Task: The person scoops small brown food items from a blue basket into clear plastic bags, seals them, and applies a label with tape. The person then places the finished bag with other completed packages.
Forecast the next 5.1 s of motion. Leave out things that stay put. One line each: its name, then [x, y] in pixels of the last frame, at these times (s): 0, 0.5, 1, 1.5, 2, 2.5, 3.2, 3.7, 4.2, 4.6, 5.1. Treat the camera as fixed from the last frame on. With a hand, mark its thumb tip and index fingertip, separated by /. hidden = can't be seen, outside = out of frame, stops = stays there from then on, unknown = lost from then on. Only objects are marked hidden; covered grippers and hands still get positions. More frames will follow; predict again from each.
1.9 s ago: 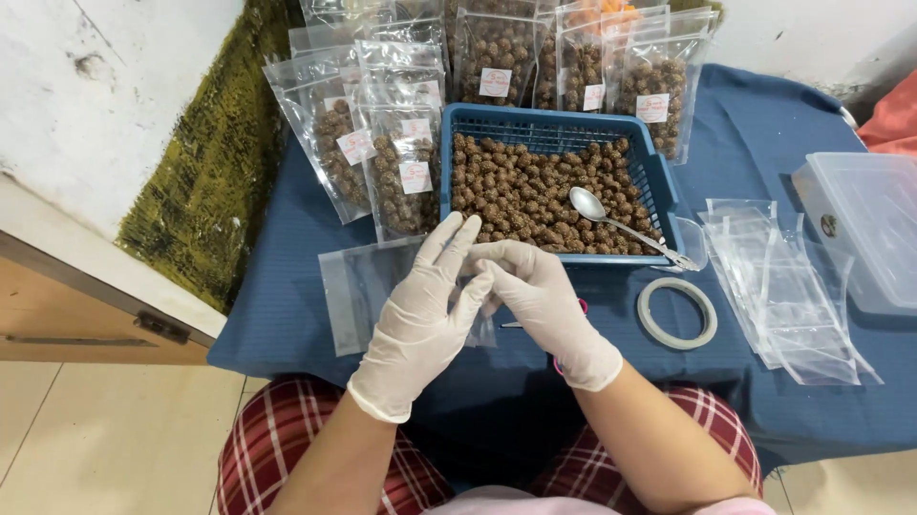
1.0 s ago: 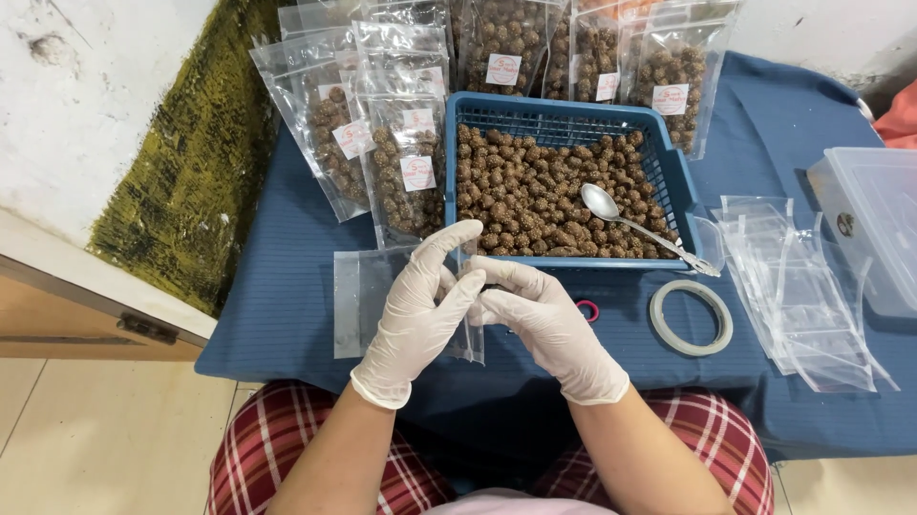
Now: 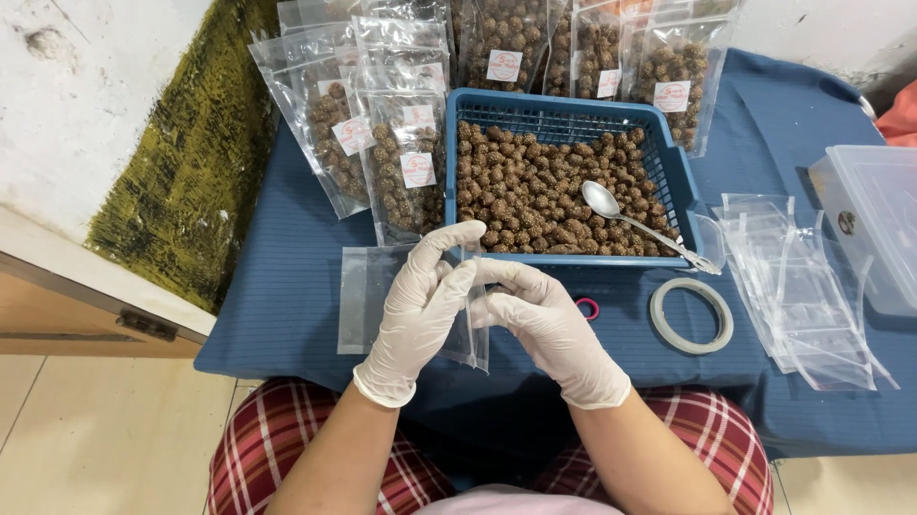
empty clear plastic zip bag: [413, 305] [412, 303] [413, 303] [413, 303] [414, 304] [413, 305] [412, 306] [417, 270] [413, 287] [378, 309] [451, 309]
left hand: [469, 265]/[474, 226] [476, 268]/[474, 222] [478, 267]/[472, 221] [482, 275]/[477, 230] [481, 270]/[474, 233] [487, 281]/[478, 232] [484, 279]/[482, 237] [480, 277]/[477, 241] [469, 298]/[474, 254] [469, 292]/[491, 242] [479, 402]/[477, 269]
right hand: [479, 300]/[467, 269] [478, 301]/[470, 267] [482, 300]/[468, 271] [476, 299]/[471, 275] [481, 301]/[472, 279] [481, 299]/[469, 273] [481, 302]/[475, 273] [495, 288]/[508, 265] [482, 300]/[498, 289] [473, 302]/[457, 302] [510, 338]/[514, 301]

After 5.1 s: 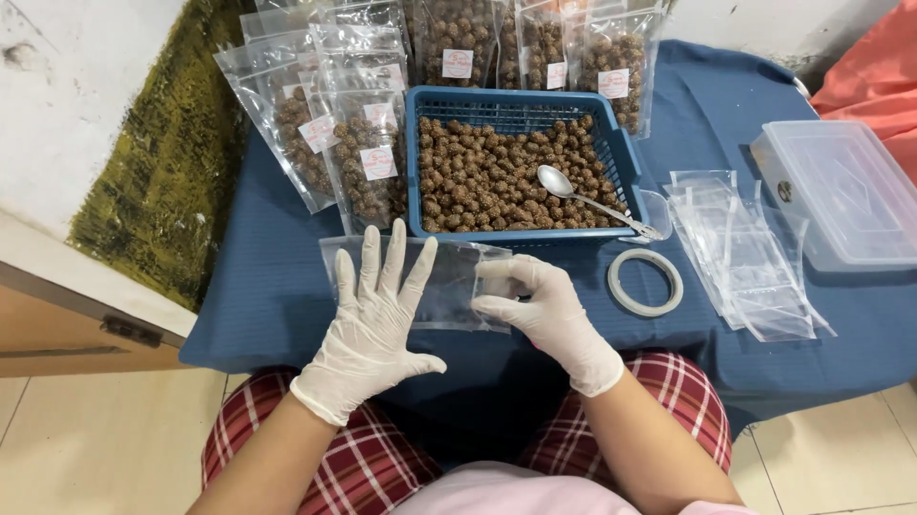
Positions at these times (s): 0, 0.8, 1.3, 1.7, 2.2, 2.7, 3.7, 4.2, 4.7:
empty clear plastic zip bag: [418, 283] [491, 325] [465, 342] [439, 315] [396, 289] [372, 226] [346, 222] [360, 220] [368, 221]
metal spoon: [593, 203] [593, 203] [593, 203] [593, 203] [593, 203] [592, 194] [490, 111] [553, 131] [561, 172]
left hand: [451, 371]/[436, 242] [402, 357]/[357, 287] [377, 331]/[376, 336] [353, 305]/[357, 307] [463, 337]/[443, 228] [441, 263]/[421, 168] [417, 244]/[382, 156] [430, 256]/[397, 168] [439, 257]/[405, 167]
right hand: [474, 307]/[476, 273] [553, 342]/[549, 308] [523, 361]/[520, 323] [480, 346]/[491, 303] [439, 310]/[454, 267] [563, 195]/[561, 181] [516, 115]/[477, 97] [561, 127]/[550, 124] [554, 166]/[537, 168]

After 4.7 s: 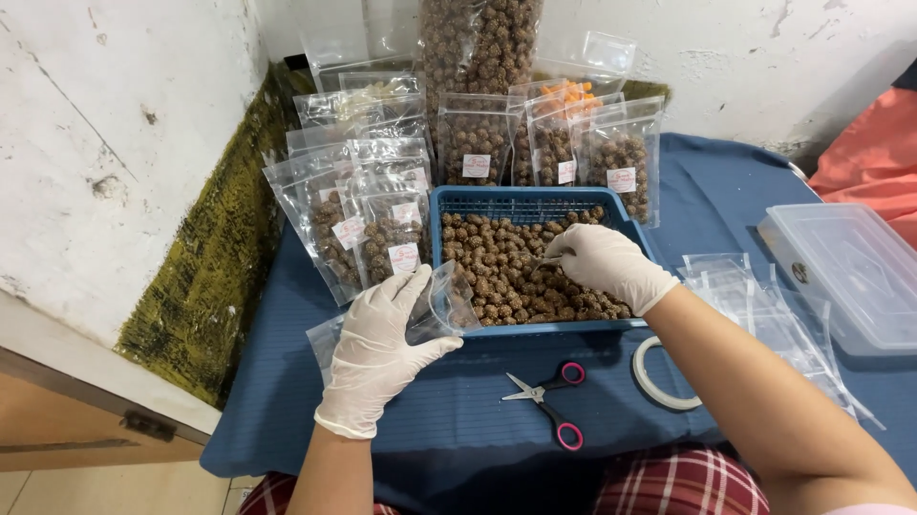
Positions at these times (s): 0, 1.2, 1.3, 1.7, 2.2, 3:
metal spoon: [573, 259] [539, 244] [567, 244] [616, 283] [581, 252] [553, 269]
left hand: [460, 353]/[427, 267] [467, 335]/[424, 257] stops
right hand: [567, 258]/[551, 258] [552, 246]/[537, 244] [573, 245]/[565, 245] [620, 275]/[615, 280] [577, 260]/[575, 253] [548, 272]/[546, 265]

